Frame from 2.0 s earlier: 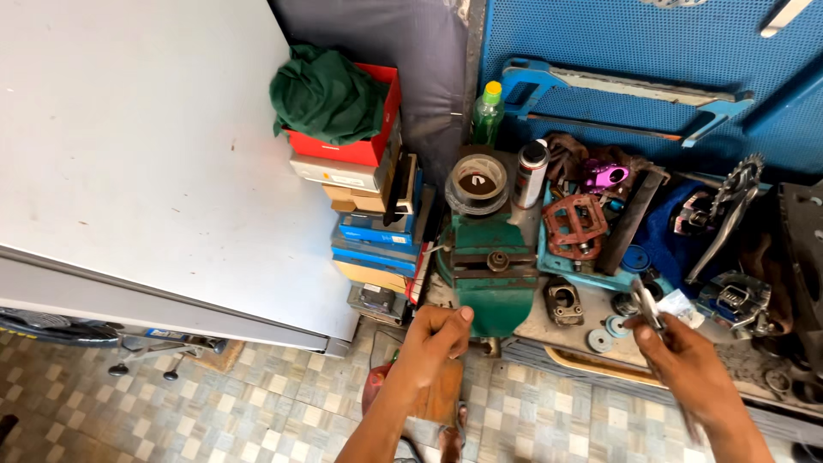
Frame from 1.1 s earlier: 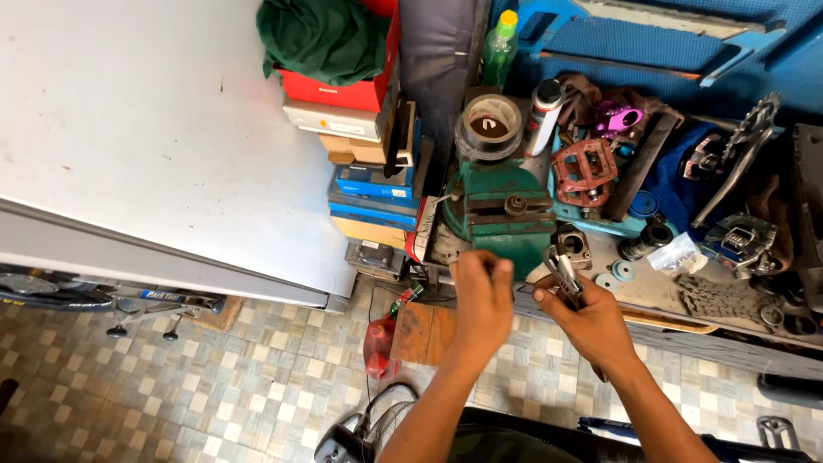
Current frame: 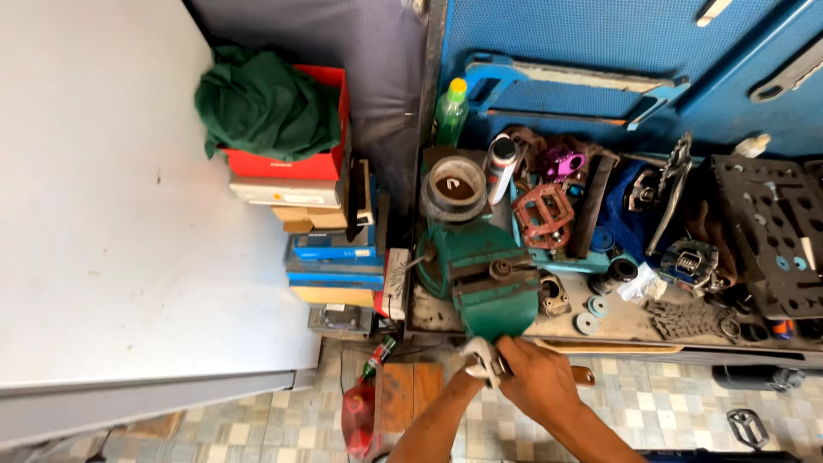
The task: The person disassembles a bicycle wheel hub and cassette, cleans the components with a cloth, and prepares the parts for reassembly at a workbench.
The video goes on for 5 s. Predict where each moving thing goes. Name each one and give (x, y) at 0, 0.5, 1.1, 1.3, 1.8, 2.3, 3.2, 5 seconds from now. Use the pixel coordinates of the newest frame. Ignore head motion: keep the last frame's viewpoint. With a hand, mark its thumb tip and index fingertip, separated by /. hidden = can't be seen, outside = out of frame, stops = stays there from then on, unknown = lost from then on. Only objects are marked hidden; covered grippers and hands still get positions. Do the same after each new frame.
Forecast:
adjustable wrench with brown handle: (525, 369) (466, 398) (447, 388) (499, 400) (604, 394) (613, 367) (587, 348) (601, 296)
green bench vise: (486, 279) (441, 308) (444, 294) (475, 299) (505, 276) stops
left hand: (515, 353)/(513, 341) (463, 404)/(466, 384) (468, 409)/(465, 381) (509, 409)/(498, 375) (520, 408)/(487, 360) (501, 358)/(512, 358) (495, 359)/(501, 363) (504, 346)/(492, 335)
right hand: (499, 364)/(503, 354) (445, 399)/(450, 392) (429, 388)/(438, 386) (471, 405)/(475, 387) (592, 348)/(576, 354) (566, 307)/(556, 319) (532, 296)/(522, 310) (596, 305)/(584, 304)

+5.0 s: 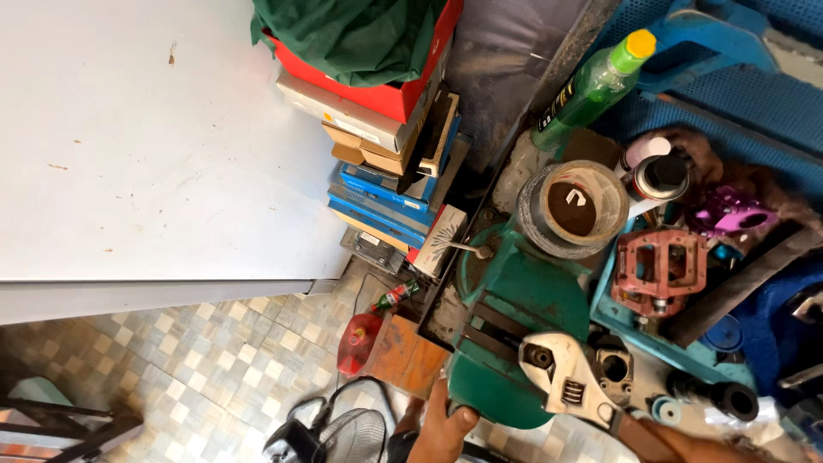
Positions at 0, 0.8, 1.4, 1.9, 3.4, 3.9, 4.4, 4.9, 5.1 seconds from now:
adjustable wrench with brown handle: (617, 422) (613, 367) (597, 253) (600, 268) (640, 389) (588, 206) (494, 396) (648, 305) (594, 220)
left hand: (465, 415)/(466, 376) (467, 399)/(462, 382) (476, 382)/(473, 367) (482, 391)/(477, 372) (475, 353)/(478, 356) (498, 357)/(493, 350) (511, 352)/(503, 333) (482, 372)/(479, 354) (501, 372)/(496, 356)
right hand: (603, 438)/(590, 413) (660, 398)/(667, 371) (625, 221)/(613, 175) (636, 171)/(648, 169) outside/(743, 438) (568, 82)/(603, 104) outside (804, 307)/(773, 293) (626, 86)/(648, 103)

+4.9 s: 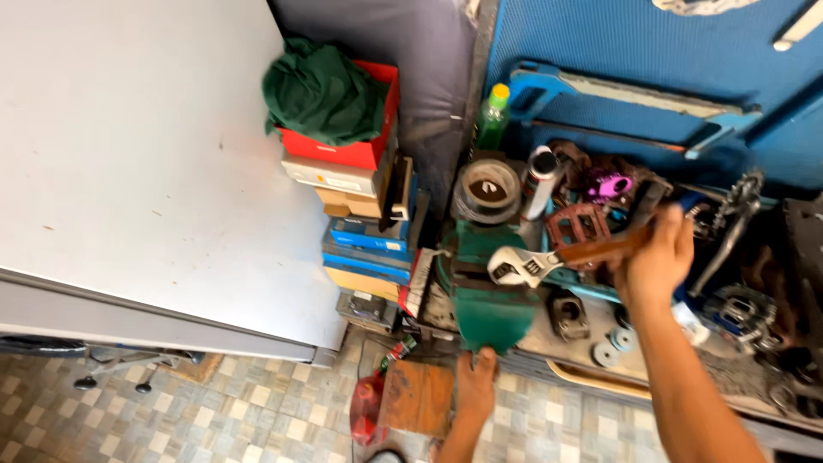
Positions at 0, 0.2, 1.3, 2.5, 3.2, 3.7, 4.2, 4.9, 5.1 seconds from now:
adjustable wrench with brown handle: (585, 252) (527, 203) (545, 193) (561, 192) (492, 295) (551, 184) (457, 285) (533, 176) (461, 196)
left hand: (488, 354)/(486, 350) (505, 352)/(502, 351) (506, 342)/(504, 341) (489, 323)/(489, 326) (473, 307)/(479, 324) (489, 329)/(490, 334) (492, 309)/(492, 315) (485, 321)/(488, 329) (495, 326)/(496, 328)
right hand: (673, 216)/(656, 216) (510, 112)/(534, 122) (575, 102)/(580, 115) (622, 115)/(624, 116) (457, 405)/(484, 398) (584, 101)/(591, 111) (384, 381)/(384, 355) (536, 101)/(560, 94) (395, 164)/(403, 148)

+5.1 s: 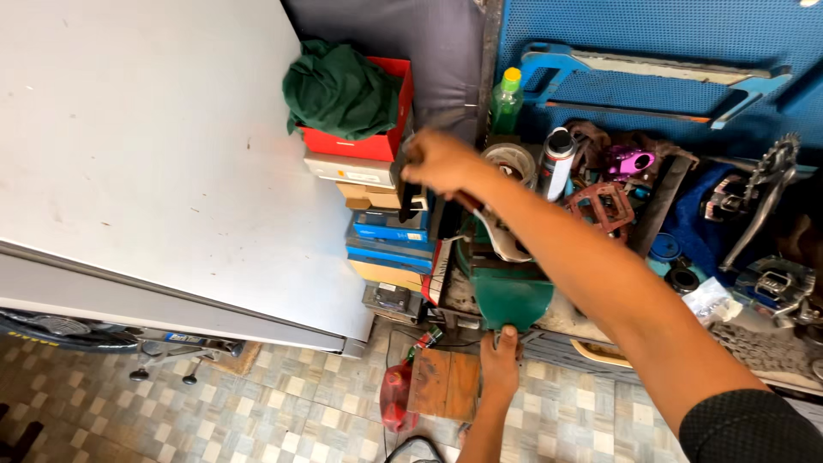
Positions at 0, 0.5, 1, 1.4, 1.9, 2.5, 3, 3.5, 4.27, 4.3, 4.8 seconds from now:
adjustable wrench with brown handle: (469, 203) (475, 326) (482, 234) (630, 144) (575, 222) (590, 246) (557, 244) (544, 258) (666, 280) (682, 291) outside
dark hub axle with cone: (504, 238) (504, 238) (504, 238) (504, 238) (504, 238) (504, 238) hidden hidden (566, 258) (576, 267) outside
left hand: (508, 329)/(509, 331) (463, 343)/(464, 347) (495, 301)/(500, 315) (499, 305)/(509, 315) (503, 304)/(509, 309) (528, 329)/(517, 318) (529, 350)/(524, 339) (569, 379)/(565, 350) (444, 340)/(448, 323) (452, 341)/(454, 324) outside
right hand: (405, 174)/(411, 157) (458, 404)/(442, 404) (448, 248)/(432, 241) (533, 97)/(533, 94) (484, 239)/(495, 222) (520, 208)/(527, 215) (485, 237)/(514, 222) (485, 247)/(519, 226) (576, 229)/(587, 231) (590, 229)/(600, 238) outside

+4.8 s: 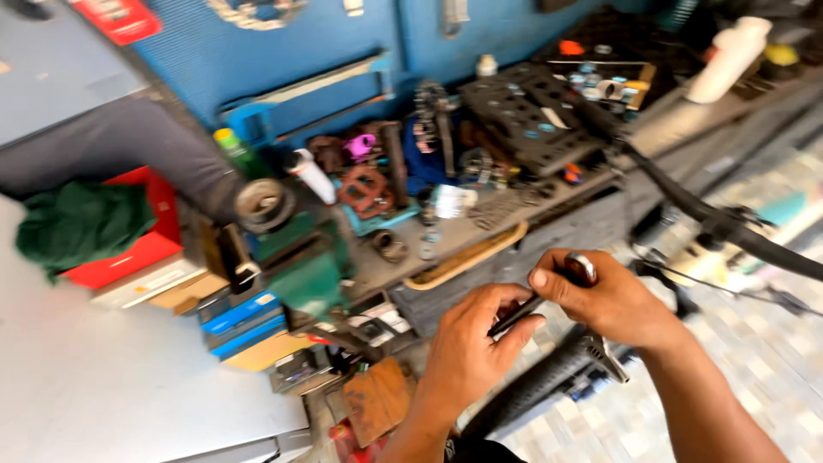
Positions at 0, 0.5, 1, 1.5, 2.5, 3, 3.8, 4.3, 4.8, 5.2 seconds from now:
adjustable wrench with brown handle: (597, 328) outside outside outside outside outside outside outside outside outside
dark hub axle with cone: (517, 314) (743, 458) outside outside outside outside outside outside outside outside
left hand: (547, 325)/(527, 290) (715, 419)/(723, 454) outside outside outside outside outside outside outside outside
right hand: (532, 275)/(542, 296) (790, 444)/(753, 453) outside outside outside outside outside outside outside outside

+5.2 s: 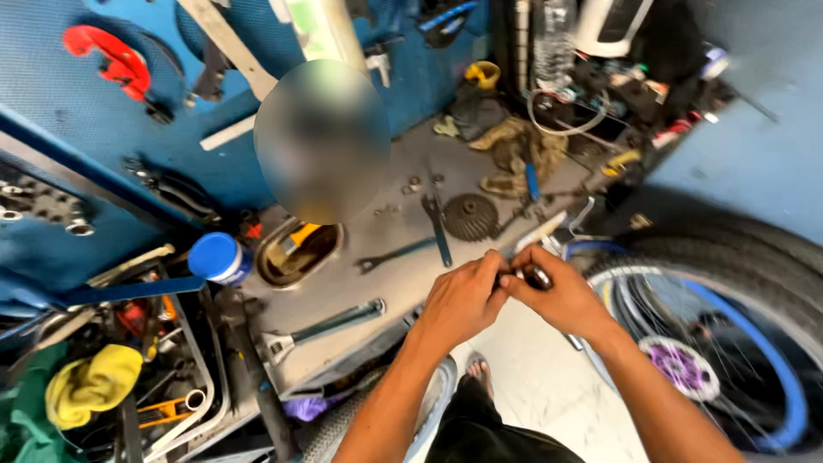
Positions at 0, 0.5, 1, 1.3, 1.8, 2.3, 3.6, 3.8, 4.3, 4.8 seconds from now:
adjustable wrench with brown handle: (556, 306) (543, 182) (528, 157) (528, 167) (465, 153) (463, 171) hidden hidden (443, 178) (443, 178)
dark hub axle with cone: (504, 275) (478, 192) (484, 173) (479, 180) (429, 234) (423, 274) outside outside (336, 347) (392, 234)
small metal axle nut: hidden hidden hidden hidden (433, 185) (410, 190) stops
hammer with black and blue handle: (257, 370) (257, 370) (257, 370) (257, 370) (257, 370) (257, 370) (250, 366) (257, 340) (357, 259) (441, 205)
left hand: (509, 294)/(497, 276) (481, 195)/(471, 181) (491, 174)/(478, 175) (485, 180)/(475, 184) (446, 217)/(439, 231) (430, 251)/(435, 276) outside (332, 443)/outside (332, 323)/(340, 345) (393, 230)/(389, 241)
right hand: (505, 288)/(512, 281) (496, 196)/(494, 197) (489, 150)/(501, 166) (478, 159)/(488, 175) (437, 183)/(435, 176) (448, 216)/(445, 201) (240, 387)/(252, 366) (240, 352)/(244, 340) (370, 273)/(369, 271) (458, 214)/(462, 202)

